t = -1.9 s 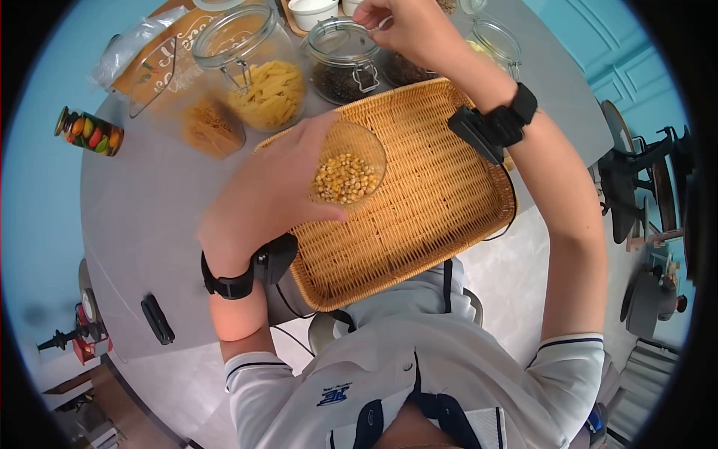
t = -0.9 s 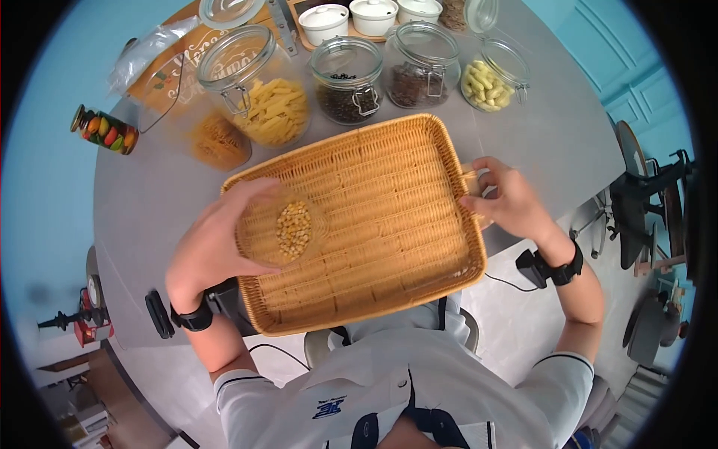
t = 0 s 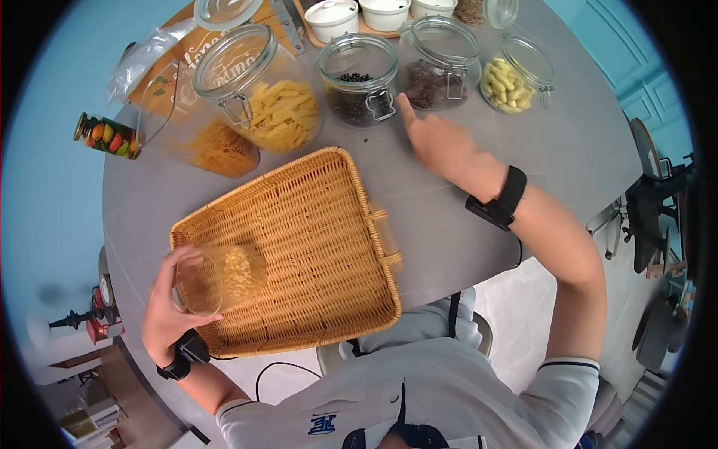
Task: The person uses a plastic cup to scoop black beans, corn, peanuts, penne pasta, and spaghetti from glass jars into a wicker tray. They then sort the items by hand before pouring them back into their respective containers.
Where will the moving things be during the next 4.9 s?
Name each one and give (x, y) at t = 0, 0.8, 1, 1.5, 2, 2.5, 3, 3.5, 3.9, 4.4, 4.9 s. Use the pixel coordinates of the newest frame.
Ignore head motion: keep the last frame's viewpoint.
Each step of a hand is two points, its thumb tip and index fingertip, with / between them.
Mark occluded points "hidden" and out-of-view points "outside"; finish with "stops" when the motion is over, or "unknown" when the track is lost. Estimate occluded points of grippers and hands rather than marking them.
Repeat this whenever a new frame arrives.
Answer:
clear plastic cup of corn kernels: (222, 277) (276, 268) (282, 256) (299, 251) (302, 254) (302, 257) (306, 255) (301, 256) (306, 249) (321, 229) (444, 256)
glass jar of black beans: (358, 83) (358, 83) (358, 83) (357, 83) (357, 60) stops
left hand: (225, 321)/(190, 245) (269, 310)/(258, 221) (283, 302)/(275, 208) (288, 297)/(274, 205) (289, 298)/(275, 205) (289, 301)/(273, 210) (298, 306)/(265, 203) (311, 301)/(260, 201) (305, 364)/(285, 326) (318, 350)/(312, 345) (317, 365)/(311, 358)
right hand: (425, 137)/(408, 98) (383, 169)/(385, 161) (318, 272)/(305, 264) (355, 85)/(345, 13) (355, 59)/(346, 4) (354, 124)/(341, 105) (345, 123)/(347, 118) (300, 268)/(268, 240) (315, 295)/(261, 204) (322, 283)/(280, 104) (481, 257)/(537, 59)

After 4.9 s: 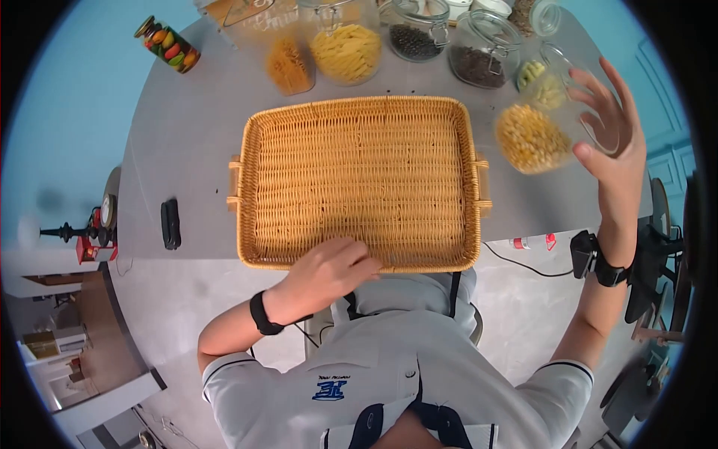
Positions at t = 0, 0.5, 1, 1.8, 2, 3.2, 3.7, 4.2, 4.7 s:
clear plastic cup of corn kernels: (552, 126) (576, 142) (566, 98) (552, 95) stops
glass jar of black beans: (417, 28) (417, 28) (417, 28) (417, 28) (417, 28) (337, 40) (339, 49) stops
clear plastic container of spaghetti: (278, 45) (278, 45) (278, 45) (278, 45) (278, 45) (210, 66) (199, 75) (173, 71) (173, 71)
glass jar of dark brown pieces: (482, 53) (482, 53) (482, 53) (482, 53) (482, 53) (482, 53) (482, 53) (419, 42) (422, 44)
left hand: (370, 278)/(369, 266) (358, 273)/(366, 265) (360, 276)/(373, 267) (362, 277)/(383, 267) (364, 277)/(384, 266) (240, 82)/(193, 75) (227, 88)/(187, 82) (239, 58)/(181, 27) (233, 70)/(147, 55)
right hand: (567, 139)/(591, 60) (584, 130)/(607, 115) (562, 82)/(592, 80) (550, 74)/(581, 74) (546, 75)/(578, 72) (325, 40)/(335, 37) (346, 31)/(359, 16) (429, 42)/(438, 29) (432, 45)/(443, 32)

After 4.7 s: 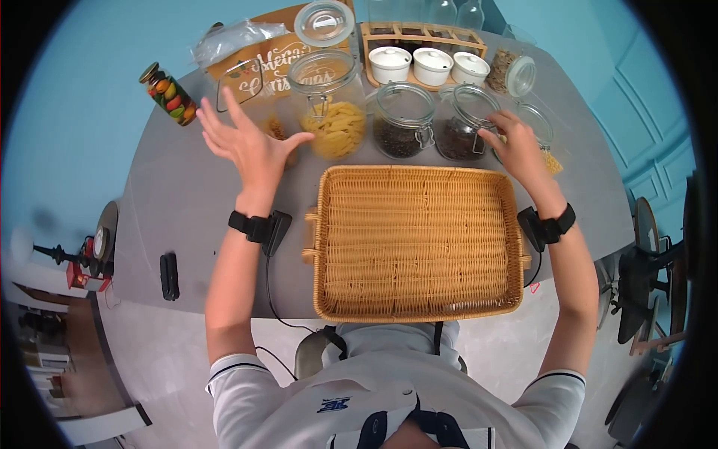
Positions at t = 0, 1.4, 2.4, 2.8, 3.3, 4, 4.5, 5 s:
wicker tray: (417, 242) (417, 242) (421, 243) (426, 257) (416, 257) (426, 245) stops
left hand: (305, 129)/(224, 88) (344, 109)/(317, 64) (328, 237)/(318, 202) (333, 273)/(315, 229) (322, 284)/(304, 234) (323, 264)/(311, 228) (335, 229)/(330, 225) (313, 165)/(320, 176)
right hand: (482, 132)/(489, 120) (530, 137)/(549, 122) (560, 157)/(584, 147) (530, 245)/(529, 230) (523, 253)/(524, 238) (531, 249)/(531, 238) (574, 217)/(572, 220) (475, 133)/(485, 122)

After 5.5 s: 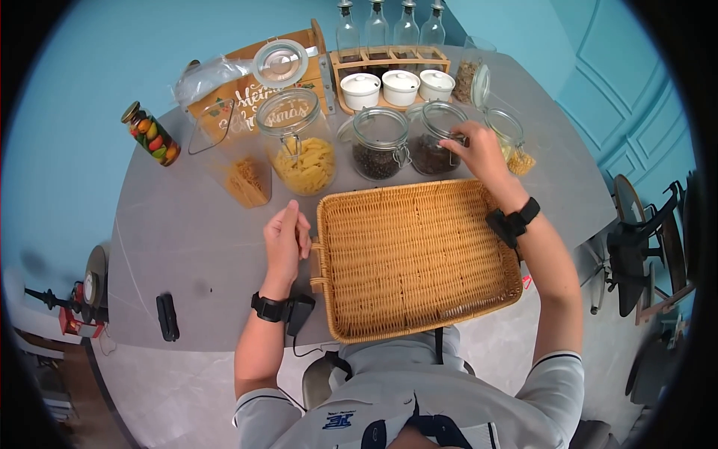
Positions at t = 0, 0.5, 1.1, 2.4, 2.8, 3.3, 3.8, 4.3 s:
left hand: (290, 200)/(305, 228) (283, 200)/(295, 241) (293, 200)/(291, 236) (334, 258)/(325, 245) (332, 259)/(326, 247) (309, 233)/(304, 246) (296, 188)/(282, 227) (283, 193)/(285, 227)
right hand: (442, 144)/(453, 132) (480, 143)/(501, 165) (505, 181)/(514, 193) (528, 225)/(525, 245) (520, 226)/(518, 243) (530, 224)/(528, 247) (543, 225)/(542, 249) (544, 228)/(545, 246)

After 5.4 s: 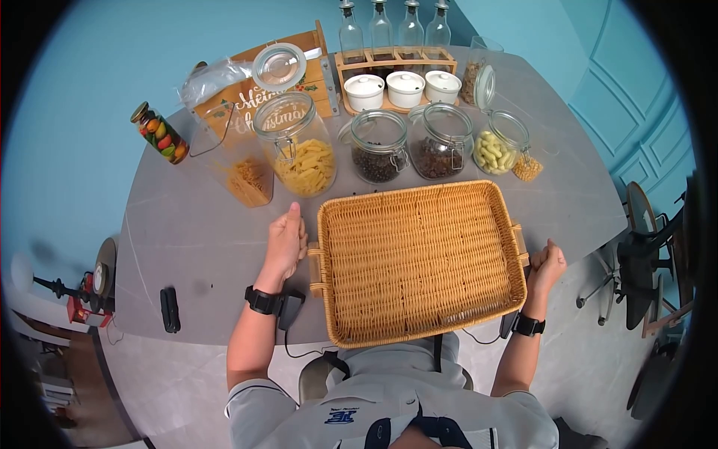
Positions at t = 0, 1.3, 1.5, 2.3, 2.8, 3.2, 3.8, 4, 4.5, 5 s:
white ceramic lid: (443, 81) (437, 78) (439, 80) (441, 64) (438, 78) stops
left hand: (294, 201)/(295, 233) (315, 226)/(309, 243) (318, 226)/(311, 241) (323, 233)/(314, 244) (323, 236)/(315, 245) (323, 235)/(315, 245) (324, 233)/(315, 245) (323, 233)/(315, 245) (324, 230)/(317, 242) (161, 184)/(165, 202)
right hand: (551, 240)/(548, 260) (446, 77)/(441, 70) (442, 76)/(439, 72) (450, 62)/(445, 58) (441, 71)/(438, 68) (445, 77)/(440, 72) (404, 79)/(407, 76) (406, 75)/(408, 73) (407, 81)/(408, 77) (399, 71)/(406, 68)

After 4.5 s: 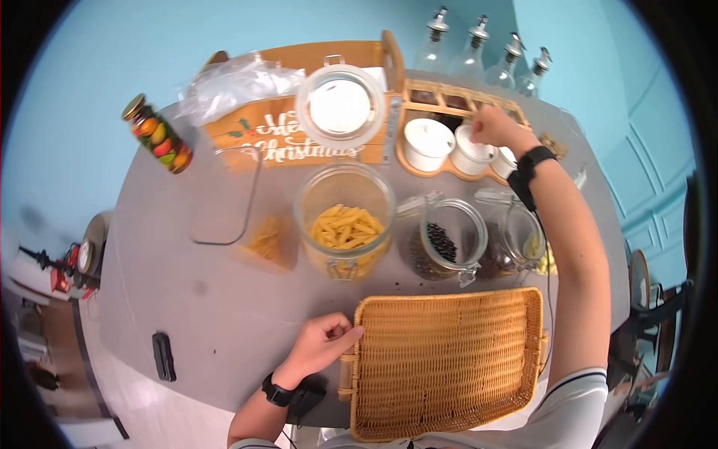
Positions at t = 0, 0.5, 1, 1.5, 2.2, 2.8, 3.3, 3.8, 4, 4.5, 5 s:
wooden Merry Christmas box: (301, 112) (301, 112) (301, 112) (298, 106) (296, 106) (296, 101) (293, 104) (290, 102) (289, 101) (293, 102) (293, 110)
left hand: (360, 329)/(349, 339) (153, 293)/(163, 314) (236, 119)/(243, 140) (238, 93)/(254, 116) (222, 113)/(247, 124) (214, 127)/(239, 126) (211, 134)/(237, 130) (210, 142)/(234, 138) (209, 140)/(234, 139) (214, 131)/(239, 135) (217, 106)/(241, 115)
right hand: (476, 139)/(477, 134) (479, 134)/(485, 129) (548, 265)/(550, 247) (544, 380)/(546, 377) (550, 370)/(541, 374) (541, 370)/(536, 368) (536, 375)/(534, 365) (535, 376)/(529, 381) (534, 378)/(528, 384) (533, 377)/(526, 382) (533, 374)/(526, 377)

